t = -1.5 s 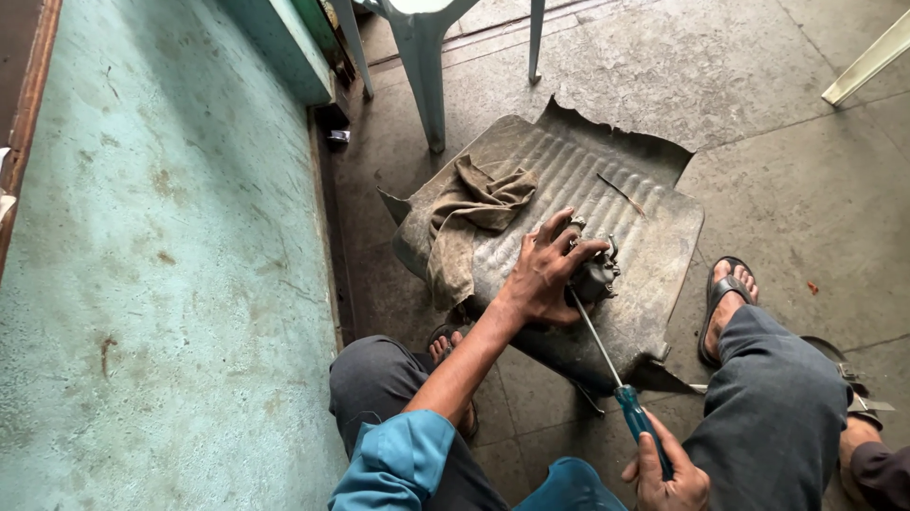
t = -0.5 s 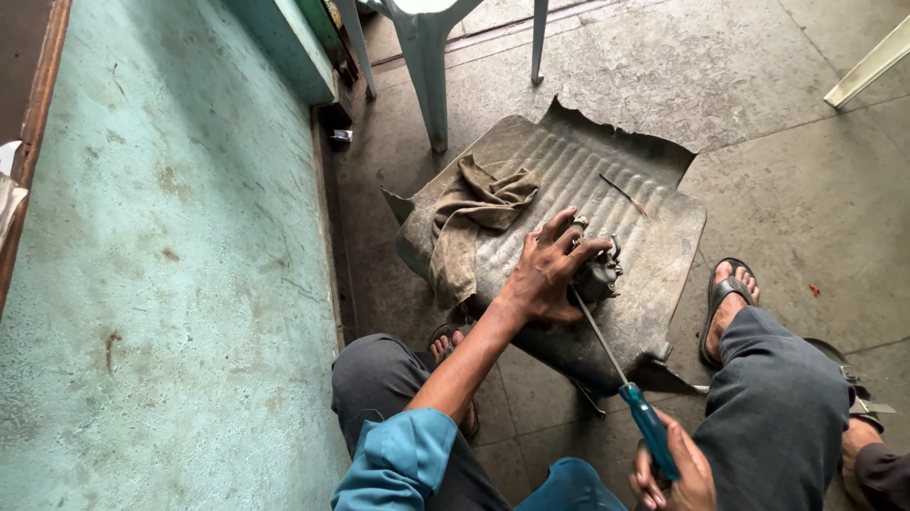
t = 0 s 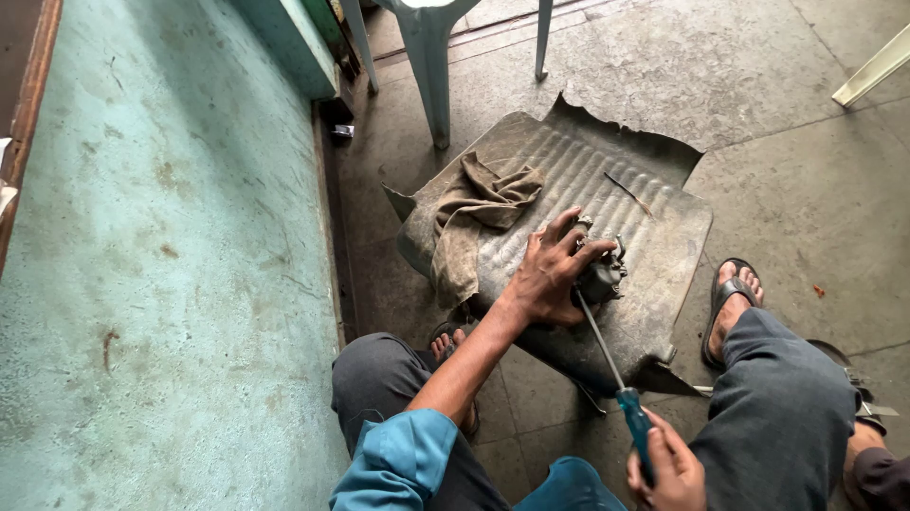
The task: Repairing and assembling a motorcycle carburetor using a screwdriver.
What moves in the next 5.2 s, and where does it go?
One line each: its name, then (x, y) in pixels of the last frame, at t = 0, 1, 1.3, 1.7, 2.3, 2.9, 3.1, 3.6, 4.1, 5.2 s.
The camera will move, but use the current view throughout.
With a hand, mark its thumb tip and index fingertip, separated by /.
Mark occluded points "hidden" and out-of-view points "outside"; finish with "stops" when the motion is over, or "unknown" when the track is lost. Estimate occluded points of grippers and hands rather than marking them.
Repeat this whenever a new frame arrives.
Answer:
teal-handled screwdriver: (620, 386) (620, 384) (622, 381) (632, 380) (632, 379) (632, 377) (627, 375) (631, 373) (632, 369) (627, 359)
metal motorcycle carburetor: (597, 264) (598, 261) (597, 259) (597, 261) (597, 257) (597, 257) (594, 258) (595, 256) (596, 252) (594, 246)
left hand: (595, 306)/(615, 245) (595, 302)/(618, 240) (593, 303)/(616, 238) (592, 307)/(617, 239) (593, 306)/(617, 240) (594, 303)/(617, 238) (593, 301)/(615, 238) (595, 301)/(615, 236) (590, 300)/(614, 232) (588, 291)/(612, 223)
right hand: (646, 433)/(638, 405) (676, 440)/(640, 416) (671, 431)/(640, 411) (676, 436)/(661, 408) (671, 431)/(657, 410) (661, 429)/(659, 412) (667, 423)/(648, 400) (648, 429)/(660, 396) (654, 413)/(663, 387) (632, 393)/(645, 370)

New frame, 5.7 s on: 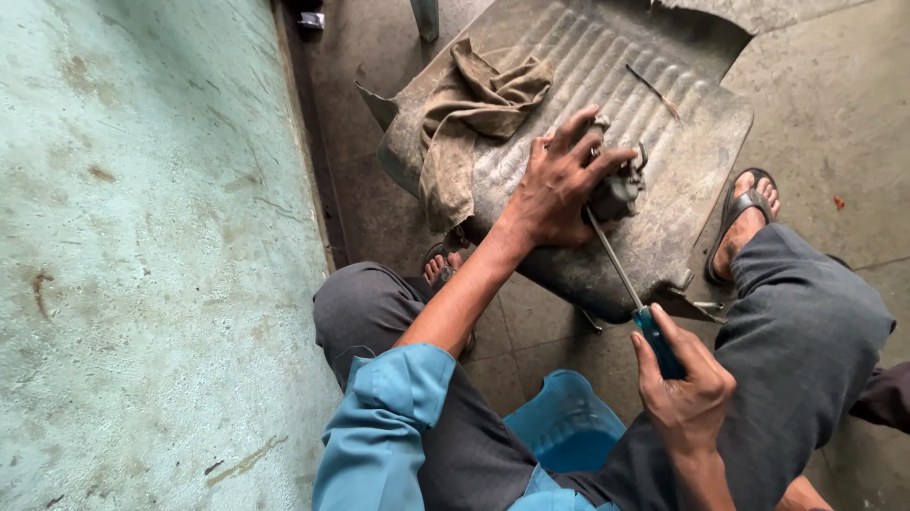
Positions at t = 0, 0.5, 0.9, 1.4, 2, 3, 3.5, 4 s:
teal-handled screwdriver: (638, 305) (638, 305) (643, 307) (640, 305) (643, 301) (651, 267) (656, 266) (664, 265)
metal motorcycle carburetor: (611, 173) (608, 175) (608, 180) (605, 176) (605, 170) (590, 145) stops
left hand: (613, 225)/(635, 149) (610, 232)/(635, 149) (617, 214)/(635, 154) (611, 220)/(631, 151) (612, 210)/(631, 147) (648, 194)/(629, 140) (665, 184)/(622, 146) (649, 185)/(626, 145)
right hand: (641, 336)/(658, 305) (639, 330)/(652, 290) (649, 326)/(652, 295) (655, 321)/(640, 303) (647, 315)/(660, 290) (654, 303)/(673, 276) (658, 304)/(679, 275) (666, 292)/(685, 263)

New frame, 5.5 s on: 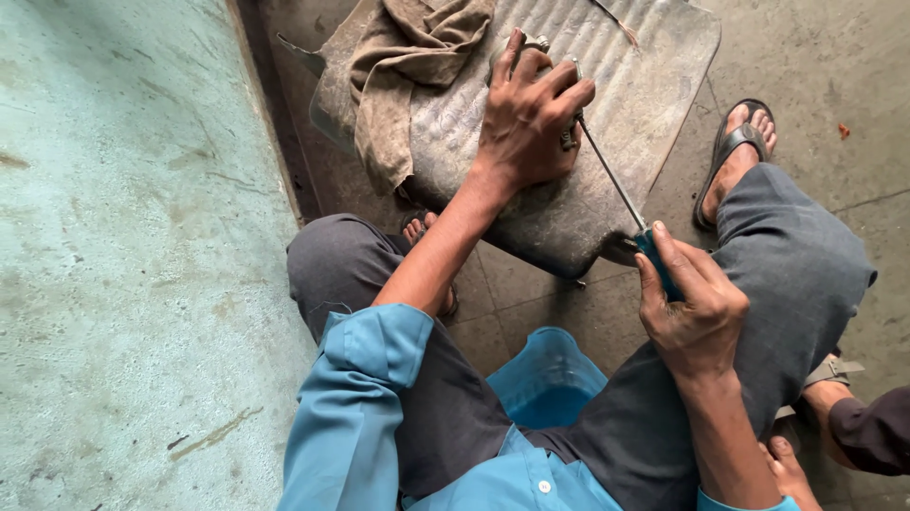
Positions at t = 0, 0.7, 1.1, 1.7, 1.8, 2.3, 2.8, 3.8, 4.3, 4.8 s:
teal-handled screwdriver: (637, 221) (635, 222) (637, 228) (635, 228) (653, 220) (720, 132) (709, 157) (591, 225) (595, 207) (594, 205)
metal motorcycle carburetor: (542, 91) (540, 93) (543, 104) (540, 100) (533, 99) (533, 106) (552, 111) (539, 93) stops
left hand: (568, 115)/(585, 90) (565, 119)/(584, 97) (569, 128)/(579, 114) (572, 131)/(583, 66) (559, 140)/(579, 62) (573, 154)/(512, 32) (493, 96)/(572, 55) (551, 125)/(543, 62) (560, 136)/(535, 78) (563, 133)/(537, 71)
right hand: (641, 257)/(657, 224) (643, 254)/(658, 224) (648, 253)/(671, 227) (648, 259)/(674, 217) (665, 261)/(686, 219) (681, 178)/(694, 154) (674, 198)/(690, 184) (604, 262)/(616, 239) (607, 246)/(618, 225) (606, 245)/(617, 222)

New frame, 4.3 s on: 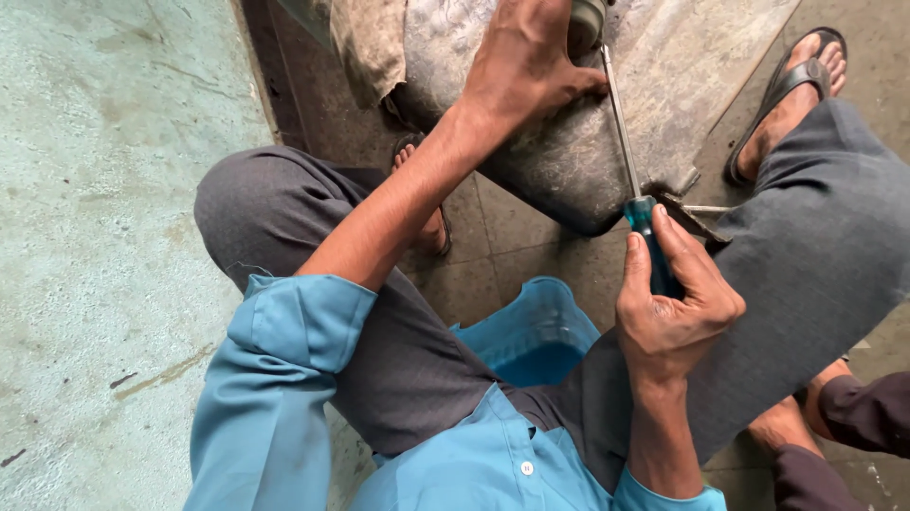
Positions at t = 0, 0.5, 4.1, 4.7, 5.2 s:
teal-handled screwdriver: (634, 185) (634, 182) (756, 126) (736, 184) (645, 175)
metal motorcycle carburetor: (583, 14) (582, 13) hidden outside outside
right hand: (641, 237)/(660, 212) (639, 235)/(660, 208) (781, 135)/(775, 167) (748, 220)/(772, 195) (653, 203)/(681, 173)

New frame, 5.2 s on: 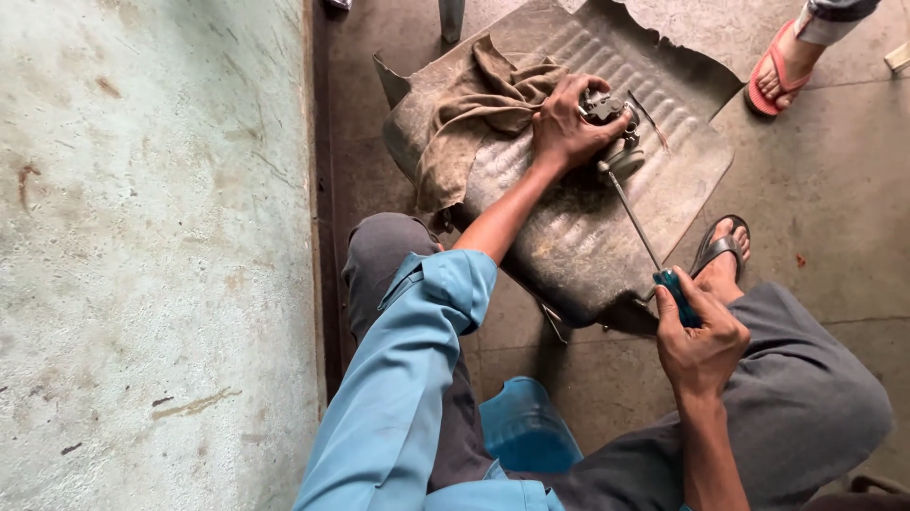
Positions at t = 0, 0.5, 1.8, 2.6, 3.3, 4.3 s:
metal motorcycle carburetor: (609, 131) (607, 132) (605, 138) (605, 143) (604, 144) (617, 147)
left hand: (627, 114)/(603, 88) (622, 117)/(599, 91) (620, 122)/(596, 102) (618, 123)/(597, 103) (618, 124)/(594, 102) (633, 130)/(610, 112)
right hand: (663, 285)/(682, 266) (656, 292)/(673, 275) (660, 293)/(667, 277) (659, 281)/(671, 286) (656, 279)/(650, 296) (684, 289)/(710, 297)

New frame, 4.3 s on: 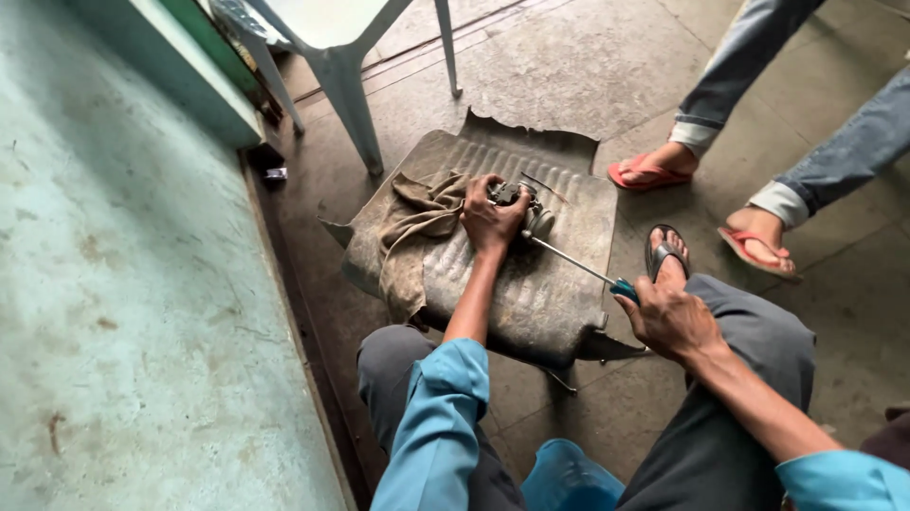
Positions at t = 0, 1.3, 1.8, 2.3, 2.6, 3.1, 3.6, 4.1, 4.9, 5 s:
teal-handled screwdriver: (604, 280) (600, 286) (598, 281) (597, 294) (616, 283) (557, 255) (479, 218) stops
metal motorcycle carburetor: (518, 206) (514, 211) (513, 208) (517, 221) (506, 205) (532, 241) (548, 235) (543, 230) (551, 220) (534, 210)
left hand: (523, 189)/(500, 182) (520, 189)/(498, 184) (515, 188)/(494, 187) (519, 196)/(498, 192) (507, 183)/(484, 179) (558, 243)/(511, 197) (568, 235)/(520, 202) (563, 219)/(524, 195) (568, 248)/(554, 201) (554, 232)/(539, 205)
right hand: (621, 298)/(645, 296) (614, 293)/(635, 311) (617, 292)/(624, 299) (622, 313)/(623, 318) (628, 300)/(639, 299) (572, 287)/(573, 270) (583, 240)/(540, 207) (583, 240)/(531, 208) (592, 175)/(575, 159) (597, 171)/(558, 157)

